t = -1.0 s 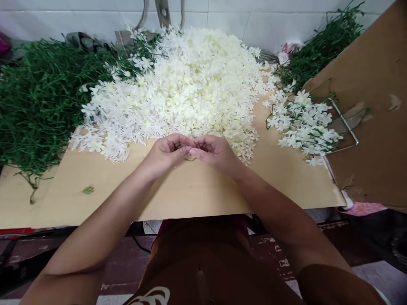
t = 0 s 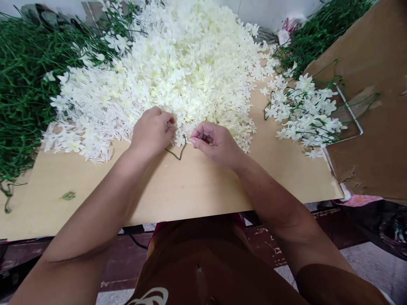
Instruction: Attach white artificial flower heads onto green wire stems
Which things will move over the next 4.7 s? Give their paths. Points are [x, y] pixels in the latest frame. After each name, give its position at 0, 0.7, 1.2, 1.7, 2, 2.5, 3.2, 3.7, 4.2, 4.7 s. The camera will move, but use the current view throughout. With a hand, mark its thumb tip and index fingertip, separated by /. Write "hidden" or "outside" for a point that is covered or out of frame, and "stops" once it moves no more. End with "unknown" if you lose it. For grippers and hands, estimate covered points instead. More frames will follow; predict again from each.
left hand: [170, 127]/[173, 126] [183, 136]/[180, 137] [187, 138]/[182, 136] [190, 138]/[182, 136] [193, 135]/[184, 131] [193, 137]/[185, 134] [188, 137]/[185, 132] [193, 133]/[188, 131] [190, 135]/[182, 135] [187, 135]/[181, 135]
right hand: [190, 141]/[194, 143] [194, 138]/[191, 134] [195, 140]/[188, 132] [194, 139]/[186, 133] [193, 138]/[189, 130] [191, 138]/[190, 132] [191, 135]/[193, 139] [196, 132]/[198, 138] [196, 133]/[197, 138] [193, 136]/[194, 138]

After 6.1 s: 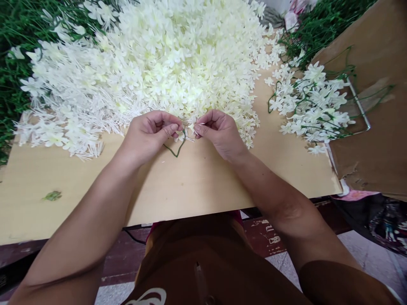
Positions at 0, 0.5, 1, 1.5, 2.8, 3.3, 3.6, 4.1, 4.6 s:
green forked wire stem: [176, 155] [176, 154] [177, 155] [179, 154] [164, 158] [164, 156] [167, 154] [169, 156] [172, 155]
white artificial flower head: [191, 131] [191, 128] [183, 141] [188, 134] [184, 136] [184, 138] [182, 139] [188, 133] [189, 133]
left hand: [184, 127]/[181, 125] [198, 130]/[185, 132] [165, 139]/[154, 142] [170, 140]/[162, 139] [183, 139]/[176, 139] [191, 138]/[178, 141] [189, 140]/[179, 141] [192, 133]/[183, 146] [199, 130]/[182, 143]
right hand: [189, 126]/[201, 125] [186, 130]/[193, 120] [177, 147]/[188, 142] [182, 136]/[193, 132] [177, 139]/[192, 138] [176, 140]/[191, 138] [174, 142]/[191, 140] [184, 137]/[193, 133] [185, 134]/[195, 132]

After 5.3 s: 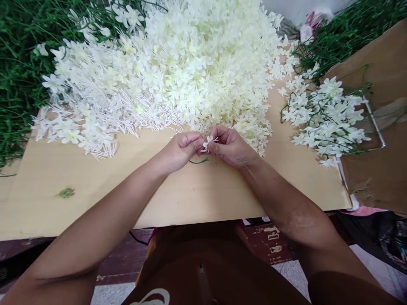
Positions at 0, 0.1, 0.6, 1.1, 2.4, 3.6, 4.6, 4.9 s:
green forked wire stem: [191, 161] [192, 160] [188, 162] [169, 163] [180, 184] stops
white artificial flower head: [208, 144] [208, 143] [204, 142] [198, 154] [193, 155] stops
white artificial flower head: hidden hidden hidden hidden hidden [186, 117] [195, 120] [196, 121]
left hand: [219, 140]/[198, 153] [217, 141]/[197, 154] [219, 143]/[199, 154] [171, 127]/[174, 129] [194, 124]/[193, 125] [182, 116]/[182, 112] [188, 124]/[193, 121] [191, 126]/[193, 124]
right hand: [206, 149]/[212, 143] [206, 149]/[212, 143] [202, 146]/[209, 143] [204, 153]/[196, 151] [196, 129]/[201, 127] [200, 126]/[196, 126] [202, 123]/[200, 127] [201, 123]/[200, 125]

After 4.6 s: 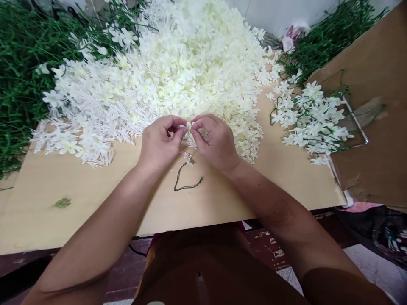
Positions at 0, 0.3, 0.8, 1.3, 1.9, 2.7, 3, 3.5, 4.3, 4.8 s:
green forked wire stem: [176, 189] [176, 189] [176, 189] [176, 189] [171, 176] [164, 158] [170, 161] stops
white artificial flower head: [189, 125] [190, 127] [191, 128] [189, 130] [201, 124] [201, 126] [191, 135] [189, 135] [188, 139] [186, 139]
left hand: [182, 130]/[187, 127] [185, 132]/[187, 129] [193, 128]/[187, 127] [196, 129]/[186, 131] [196, 174]/[193, 175] [180, 137]/[174, 139] [191, 142]/[185, 145] [191, 141]/[185, 146] [190, 143]/[180, 145] [188, 142]/[179, 145]
right hand: [195, 128]/[193, 132] [195, 128]/[194, 131] [186, 128]/[198, 129] [185, 131]/[195, 131] [194, 123]/[207, 124] [200, 123]/[205, 124] [190, 138]/[195, 136] [184, 140]/[197, 136] [179, 144]/[193, 143] [176, 143]/[193, 140]

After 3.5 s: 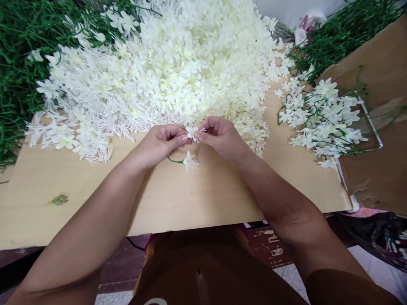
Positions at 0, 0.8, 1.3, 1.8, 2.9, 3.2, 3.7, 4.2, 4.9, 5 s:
green forked wire stem: [170, 159] [171, 160] [169, 159] [170, 157] [173, 157] [169, 158] [175, 158] [175, 155] [181, 155] [181, 155]
white artificial flower head: [189, 161] [191, 162] [189, 161] [193, 156] [198, 155] [195, 162] [199, 159] [198, 155] [202, 153] [201, 152]
left hand: [193, 140]/[187, 144] [192, 141]/[182, 143] [191, 140]/[181, 143] [198, 130]/[184, 144] [203, 133]/[183, 145] [197, 128]/[184, 145] [201, 131]/[186, 144] stops
right hand: [187, 139]/[200, 134] [181, 143]/[196, 141] [178, 142]/[196, 138] [184, 135]/[195, 134] [182, 144]/[196, 136] [192, 136]/[194, 134] [191, 138]/[198, 135] [192, 136]/[197, 136] [187, 143]/[199, 137] [187, 143]/[200, 138]

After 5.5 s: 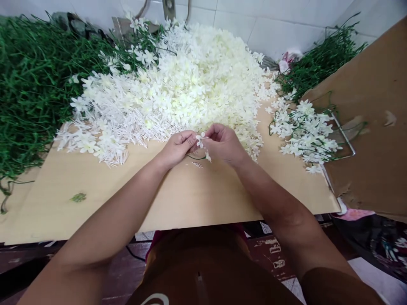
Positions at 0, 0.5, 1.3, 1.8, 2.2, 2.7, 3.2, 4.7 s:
green forked wire stem: [191, 157] [228, 145] [319, 118] stops
white artificial flower head: [208, 157] [241, 143] [325, 108] stops
white artificial flower head: [200, 140] [237, 135] [329, 121] stops
small white plastic stamen: hidden hidden [202, 122] [204, 136] [200, 138] [200, 135] [212, 125] [209, 129]
left hand: [204, 133]/[194, 146] [194, 123]/[189, 141] [184, 122]/[185, 133] [201, 140]/[202, 135] [205, 136]/[197, 137] [204, 136]/[196, 140] [194, 144]/[199, 142] [200, 152]/[199, 147]

